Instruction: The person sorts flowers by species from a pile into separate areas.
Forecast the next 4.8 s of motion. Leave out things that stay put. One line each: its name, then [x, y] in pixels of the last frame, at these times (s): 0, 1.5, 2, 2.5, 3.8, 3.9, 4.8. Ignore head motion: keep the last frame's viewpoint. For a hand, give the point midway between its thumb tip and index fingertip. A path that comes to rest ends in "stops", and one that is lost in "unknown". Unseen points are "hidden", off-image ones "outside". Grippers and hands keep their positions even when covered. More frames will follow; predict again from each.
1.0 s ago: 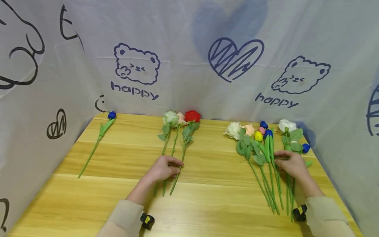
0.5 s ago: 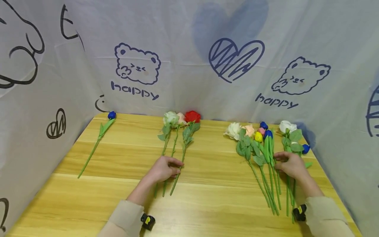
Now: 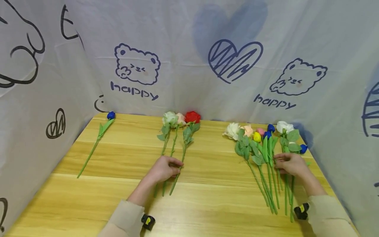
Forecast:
blue tulip: [274, 158] [216, 129] [212, 131] [207, 131] [143, 129] [136, 130] [107, 140]
left hand: [181, 166] [206, 155] [205, 157] [200, 154] [143, 151] [136, 151] [105, 157]
right hand: [269, 158] [209, 138] [205, 139] [208, 138] [270, 155] [272, 157] [277, 162]

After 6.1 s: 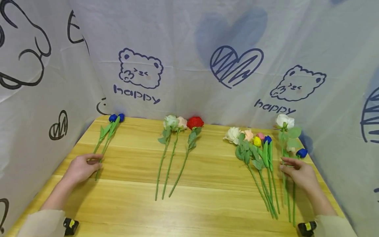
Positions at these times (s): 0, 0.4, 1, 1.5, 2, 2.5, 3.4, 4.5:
white rose: [284, 157] [270, 150] [231, 139] [214, 134] [211, 135] [205, 134] [175, 142] [175, 152]
left hand: [106, 158] [118, 146] [174, 144] [206, 159] [204, 159] [199, 158] [170, 160] [170, 168]
right hand: [274, 159] [263, 151] [226, 143] [209, 138] [206, 140] [207, 139] [260, 155] [266, 173]

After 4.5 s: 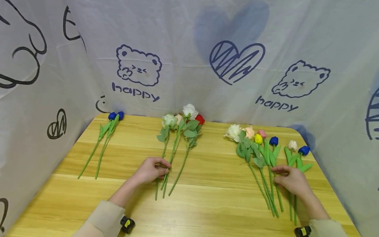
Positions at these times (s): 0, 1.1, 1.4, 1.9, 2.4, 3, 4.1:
blue tulip: [274, 172] [272, 155] [258, 146] [223, 138] [210, 138] [208, 140] [169, 132]
left hand: [170, 167] [171, 166] [176, 157] [200, 158] [203, 160] [201, 161] [165, 153]
right hand: [267, 171] [266, 157] [250, 150] [219, 143] [205, 143] [204, 144] [236, 147]

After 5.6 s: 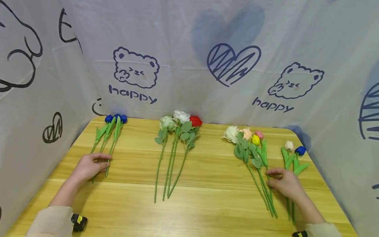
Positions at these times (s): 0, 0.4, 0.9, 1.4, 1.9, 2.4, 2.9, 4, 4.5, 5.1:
pink tulip: [266, 167] [267, 167] [272, 169] [276, 166] [278, 153] [246, 134] [219, 129] [211, 130] [196, 128] [148, 124]
left hand: [114, 159] [114, 159] [113, 158] [114, 155] [135, 143] [179, 144] [202, 157] [199, 160] [186, 157] [145, 153]
right hand: [261, 175] [262, 174] [264, 173] [267, 169] [264, 156] [234, 143] [211, 140] [204, 142] [215, 144] [249, 150]

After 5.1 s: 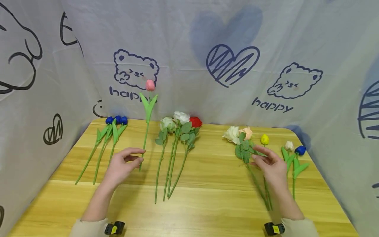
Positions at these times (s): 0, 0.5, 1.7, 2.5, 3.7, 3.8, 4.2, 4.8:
pink tulip: [147, 125] [114, 136] [111, 144] stops
blue tulip: [294, 180] [294, 180] [291, 175] [297, 176] [234, 147] [228, 146] [210, 141] [211, 144]
left hand: [145, 153] [116, 157] [109, 165] [108, 164] [178, 146] [186, 148] [201, 159] [201, 162]
right hand: [249, 150] [279, 169] [284, 181] [289, 176] [229, 144] [224, 143] [209, 142] [206, 144]

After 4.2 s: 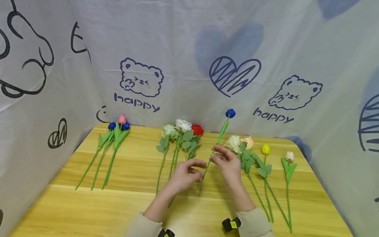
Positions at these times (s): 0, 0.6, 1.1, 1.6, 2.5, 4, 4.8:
blue tulip: [216, 146] [212, 149] [208, 142] [182, 137] [108, 147] stops
cream white tulip: [287, 186] [287, 186] [287, 186] [287, 186] [287, 186] [289, 187] [274, 162]
left hand: [203, 166] [203, 169] [198, 164] [174, 160] [109, 161] [106, 165] [135, 149]
right hand: [210, 149] [208, 152] [213, 150] [236, 155] [281, 185] [281, 184] [267, 161]

